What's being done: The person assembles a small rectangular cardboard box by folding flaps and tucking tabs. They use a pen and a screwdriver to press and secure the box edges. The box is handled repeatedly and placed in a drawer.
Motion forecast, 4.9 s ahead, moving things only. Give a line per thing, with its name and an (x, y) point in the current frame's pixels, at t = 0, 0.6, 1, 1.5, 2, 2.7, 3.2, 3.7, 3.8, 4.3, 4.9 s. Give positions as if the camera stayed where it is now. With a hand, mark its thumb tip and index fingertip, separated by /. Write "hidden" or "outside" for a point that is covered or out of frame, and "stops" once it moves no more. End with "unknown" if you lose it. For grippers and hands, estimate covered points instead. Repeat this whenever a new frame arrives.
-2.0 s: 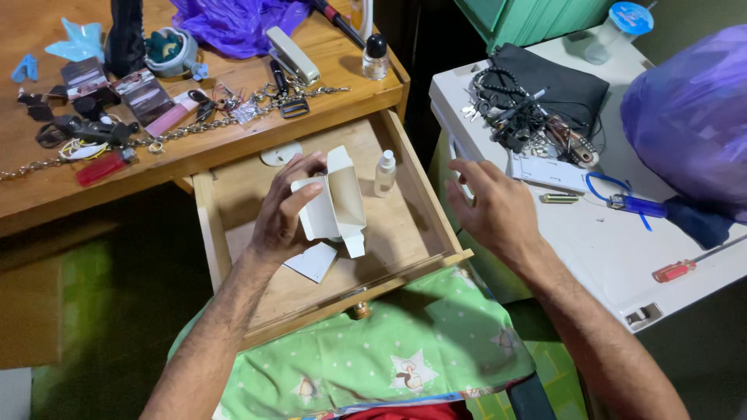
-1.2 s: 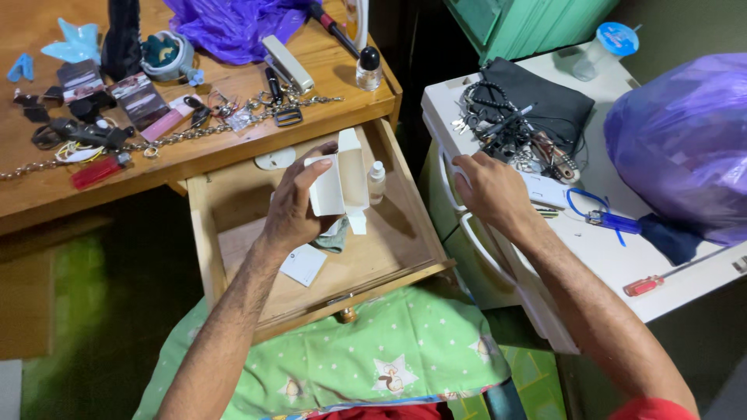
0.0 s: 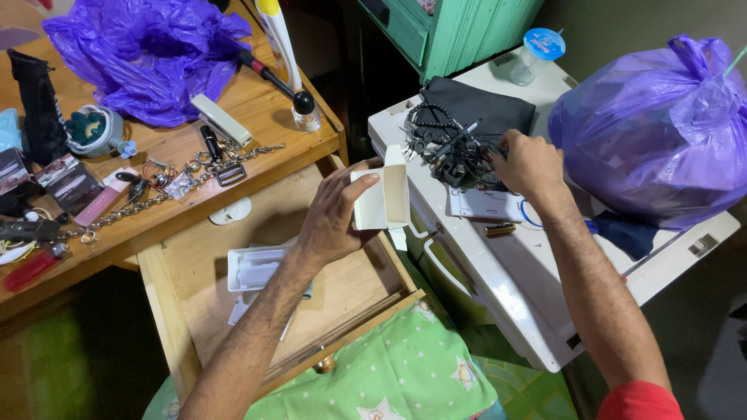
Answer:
small cardboard box: (381, 198) (398, 189) (397, 185) (396, 183) (392, 188) (398, 190) (420, 169) (453, 176) (455, 177) (434, 190) (408, 195)
black pen: (458, 140) (458, 140) (460, 134) (463, 126) (489, 98) (498, 101) (487, 94) (474, 108) (473, 109) (451, 147) (420, 144)
left hand: (379, 229)/(374, 179) (387, 217)/(392, 169) (389, 215)/(391, 165) (403, 217)/(388, 162) (405, 221)/(380, 169) (409, 229)/(385, 171) (439, 221)/(399, 135) (444, 226)/(455, 146) (444, 227)/(457, 149) (413, 236)/(437, 168) (388, 239)/(411, 165)
right hand: (498, 162)/(507, 147) (495, 145)/(491, 139) (445, 152)/(432, 149) (468, 113)/(463, 100) (491, 91)/(504, 81) (504, 84)/(521, 81) (514, 75)/(505, 76) (495, 91)/(480, 89) (491, 95)/(476, 92) (523, 88)/(527, 78) (445, 138)/(437, 127)

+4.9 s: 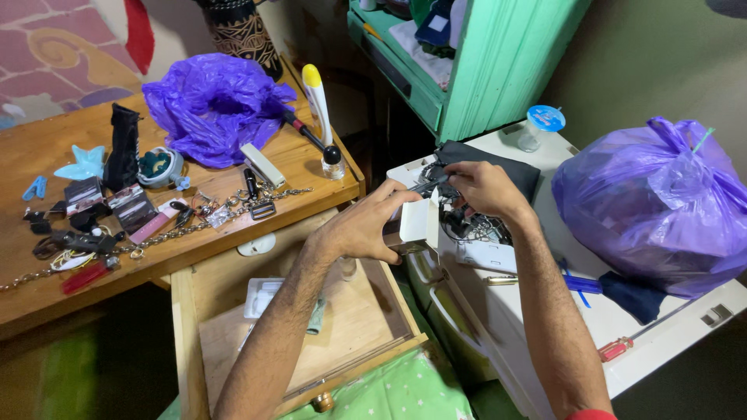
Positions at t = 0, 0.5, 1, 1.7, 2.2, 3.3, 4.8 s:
small cardboard box: (416, 225) (389, 216) (383, 227) (325, 201) (332, 206) (338, 209) (343, 224)
black pen: (430, 183) (405, 168) (418, 152) (368, 211) (349, 214) hidden hidden
left hand: (395, 262)/(420, 200) (389, 241)/(384, 188) (379, 244)/(372, 194) (339, 215)/(305, 179) (350, 209)/(321, 193) (354, 217)/(330, 203) (338, 218)/(340, 200)
right hand: (453, 181)/(447, 172) (437, 183)/(425, 162) (428, 151)/(420, 148) (389, 227)/(382, 202) (360, 235)/(352, 207) (363, 235)/(357, 214) (361, 243)/(354, 219)

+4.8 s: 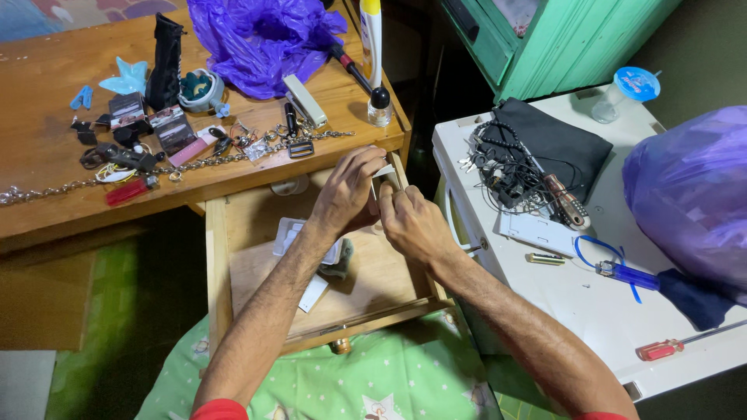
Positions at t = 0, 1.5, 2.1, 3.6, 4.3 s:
small cardboard box: (381, 187) (381, 189) (386, 182) (375, 199) (365, 200)
left hand: (376, 180)/(380, 161) (379, 177)/(383, 164) (394, 200)/(386, 188) (368, 205)/(370, 191) (357, 192)/(352, 187)
right hand: (397, 208)/(392, 182) (396, 214)/(397, 189) (405, 210)/(404, 191) (395, 216)/(398, 199) (379, 212)/(386, 208)

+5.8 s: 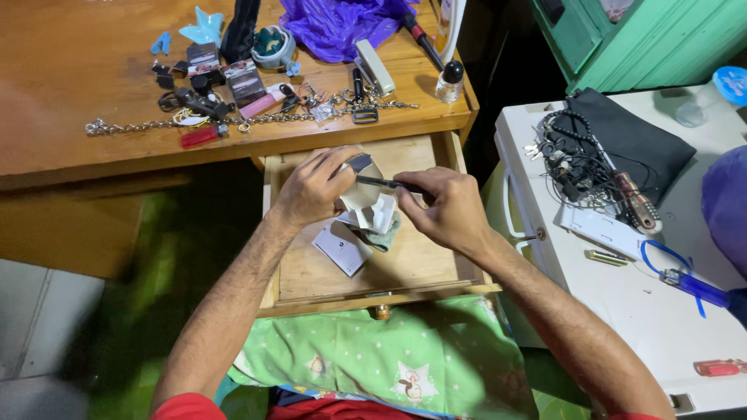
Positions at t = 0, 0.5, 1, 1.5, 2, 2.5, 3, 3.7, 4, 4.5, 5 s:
small cardboard box: (363, 190) (299, 201) (280, 208) (272, 201) (267, 197) (265, 190) (262, 194) (257, 202) (261, 205) (264, 206) (269, 208)
black pen: (391, 184) (359, 178) (308, 223) (265, 214) (246, 202) (259, 209) (272, 198) (295, 179) (300, 203) (303, 222) (298, 247)
left hand: (352, 186)/(351, 171) (298, 195)/(284, 192) (280, 206)/(265, 199) (282, 200)/(258, 197) (281, 204)/(260, 182) (272, 193)/(260, 188) (273, 199)/(254, 193) (259, 197)/(238, 210) (264, 200)/(242, 213) (263, 203)/(249, 212) (267, 204)/(253, 209)
right hand: (400, 193)/(399, 178) (392, 184)/(388, 173) (324, 232)/(333, 225) (321, 235)/(315, 216) (288, 223)/(277, 200) (290, 215)/(283, 201) (278, 223)/(271, 210) (349, 177)/(352, 175) (324, 218)/(332, 213) (332, 235)/(325, 222) (335, 236)/(332, 223)

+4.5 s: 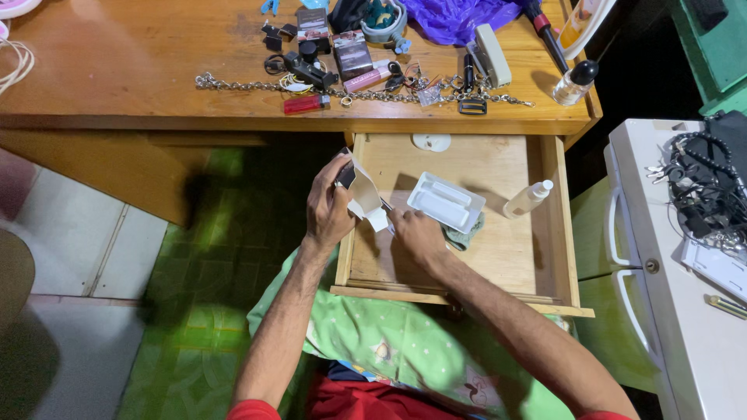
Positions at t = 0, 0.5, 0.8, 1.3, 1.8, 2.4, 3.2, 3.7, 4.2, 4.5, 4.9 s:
small cardboard box: (360, 189) (364, 192) (370, 193) (372, 192) (370, 190) (374, 194) (374, 186) (371, 187) (370, 186) (368, 183) (361, 178)
black pen: (388, 210) (393, 239) stops
white plastic tray insert: (446, 202) (446, 202) (440, 204) (450, 200) (426, 206) (422, 209) (415, 204) (402, 200) (396, 198) (393, 196) (399, 189)
left hand: (358, 186)/(344, 194) (361, 187)/(350, 191) (376, 195)/(357, 191) (383, 197)/(359, 182) (375, 191)/(370, 175) (376, 191)/(381, 174) (393, 198)/(392, 179) (380, 186)/(378, 174) (379, 188)/(380, 172) (376, 201)/(380, 172) (369, 178)/(375, 164)
right hand: (405, 226)/(401, 212) (415, 229)/(415, 215) (448, 245)/(449, 191) (462, 234)/(467, 187) (449, 249)/(449, 206) (447, 252)/(435, 215) (427, 248)/(419, 216) (426, 241)/(415, 219) (415, 231)/(405, 208) (415, 223)/(401, 202) (416, 202)/(431, 170)

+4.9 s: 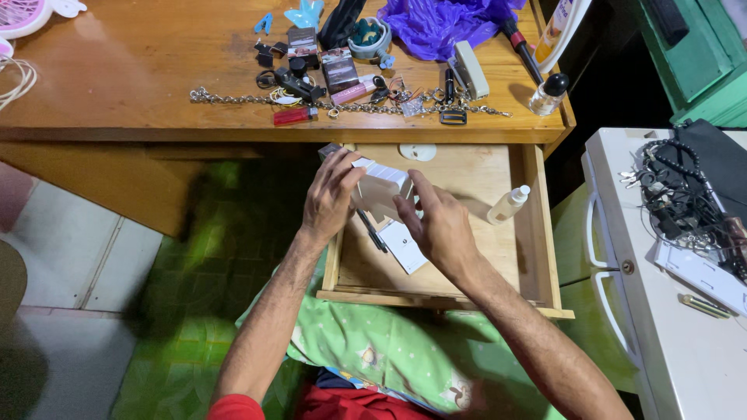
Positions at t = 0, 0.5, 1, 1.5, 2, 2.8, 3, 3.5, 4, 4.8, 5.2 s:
small cardboard box: (347, 181) (345, 180) (349, 178) (351, 177) (351, 182) (360, 182) (361, 180) (363, 188) (364, 190) (366, 193) (369, 198)
white plastic tray insert: (381, 189) (377, 186) (377, 182) (378, 182) (375, 183) (380, 172) (382, 170) (363, 171) (355, 175) (358, 177) (360, 182)
left hand: (354, 182)/(359, 167) (356, 192)/(357, 167) (359, 191)/(358, 164) (361, 183)/(355, 156) (363, 194)/(357, 158) (380, 191)/(374, 160) (383, 188)/(378, 161) (373, 199)/(369, 178) (376, 196)/(368, 176) (382, 202)/(368, 181) (373, 201)/(375, 187)
right hand: (397, 202)/(411, 171) (402, 195)/(409, 165) (409, 206)/(417, 159) (407, 202)/(416, 160) (404, 203)/(410, 161) (388, 197)/(399, 163) (390, 197)/(400, 164) (375, 212)/(389, 164) (382, 211)/(379, 191) (389, 200)/(389, 193) (388, 203)/(388, 197)

